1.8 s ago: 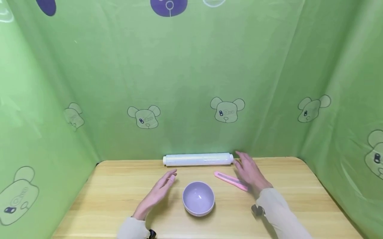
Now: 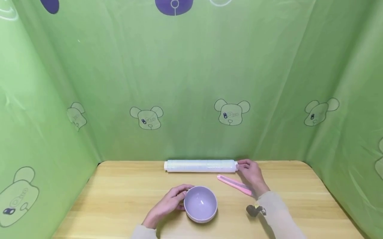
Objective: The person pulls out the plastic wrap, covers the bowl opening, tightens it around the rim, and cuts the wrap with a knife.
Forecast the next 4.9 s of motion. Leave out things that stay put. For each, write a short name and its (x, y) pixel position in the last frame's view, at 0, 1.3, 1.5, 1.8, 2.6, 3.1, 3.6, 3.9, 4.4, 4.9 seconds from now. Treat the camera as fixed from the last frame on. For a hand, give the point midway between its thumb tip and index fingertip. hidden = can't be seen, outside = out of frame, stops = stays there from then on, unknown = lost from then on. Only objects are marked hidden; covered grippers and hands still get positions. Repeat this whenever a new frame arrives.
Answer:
left hand: (200, 188) (201, 187) (201, 186) (196, 175) (178, 165) (178, 165) (178, 164) (178, 163) stops
right hand: (246, 164) (247, 170) (247, 170) (246, 170) (246, 170) (246, 170) (246, 170) (248, 166) (239, 169) (240, 169)

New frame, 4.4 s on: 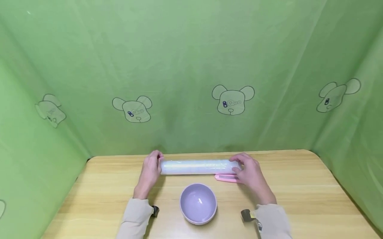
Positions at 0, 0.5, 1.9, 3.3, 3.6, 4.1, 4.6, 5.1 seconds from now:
right hand: (241, 164) (242, 164) (241, 164) (240, 164) (235, 162) (208, 167) (197, 168) (194, 167)

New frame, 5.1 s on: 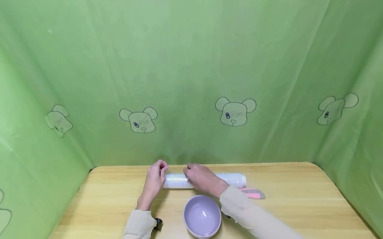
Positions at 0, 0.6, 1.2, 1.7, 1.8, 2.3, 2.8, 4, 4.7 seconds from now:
left hand: (177, 167) (177, 169) (194, 176) (194, 173) (195, 173) (199, 173) (201, 173) (206, 173) (210, 174)
right hand: (197, 177) (199, 175) (198, 174) (203, 176) (206, 175) (207, 176) (217, 175) (224, 176) (228, 176)

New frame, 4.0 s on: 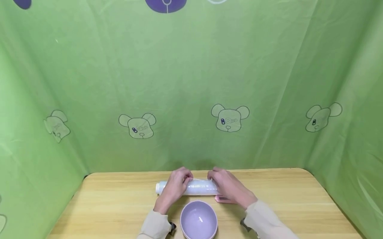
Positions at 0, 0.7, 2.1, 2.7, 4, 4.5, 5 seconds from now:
left hand: (202, 177) (206, 179) (213, 177) (217, 177) (222, 175) (224, 173) (225, 174)
right hand: (220, 180) (223, 180) (225, 180) (227, 180) (234, 176) stops

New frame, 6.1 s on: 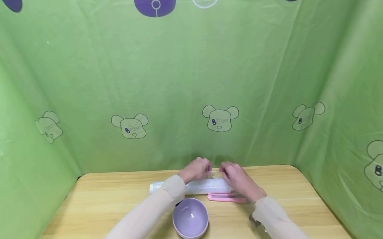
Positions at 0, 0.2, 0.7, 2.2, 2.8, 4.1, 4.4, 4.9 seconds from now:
left hand: (218, 173) (214, 176) (192, 179) (177, 179) (173, 176) (169, 166) (168, 165) (167, 161)
right hand: (231, 172) (230, 171) (230, 171) (230, 170) (231, 172) (232, 162) (232, 160) (233, 156)

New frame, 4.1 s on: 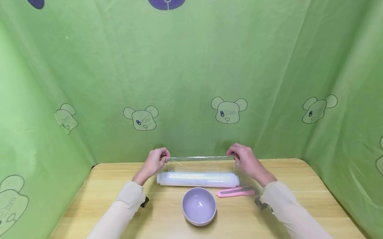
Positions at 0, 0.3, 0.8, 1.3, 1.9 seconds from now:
left hand: (178, 158) (177, 157) (176, 153) (175, 149) (174, 147)
right hand: (240, 155) (240, 153) (241, 148) (243, 146) (244, 143)

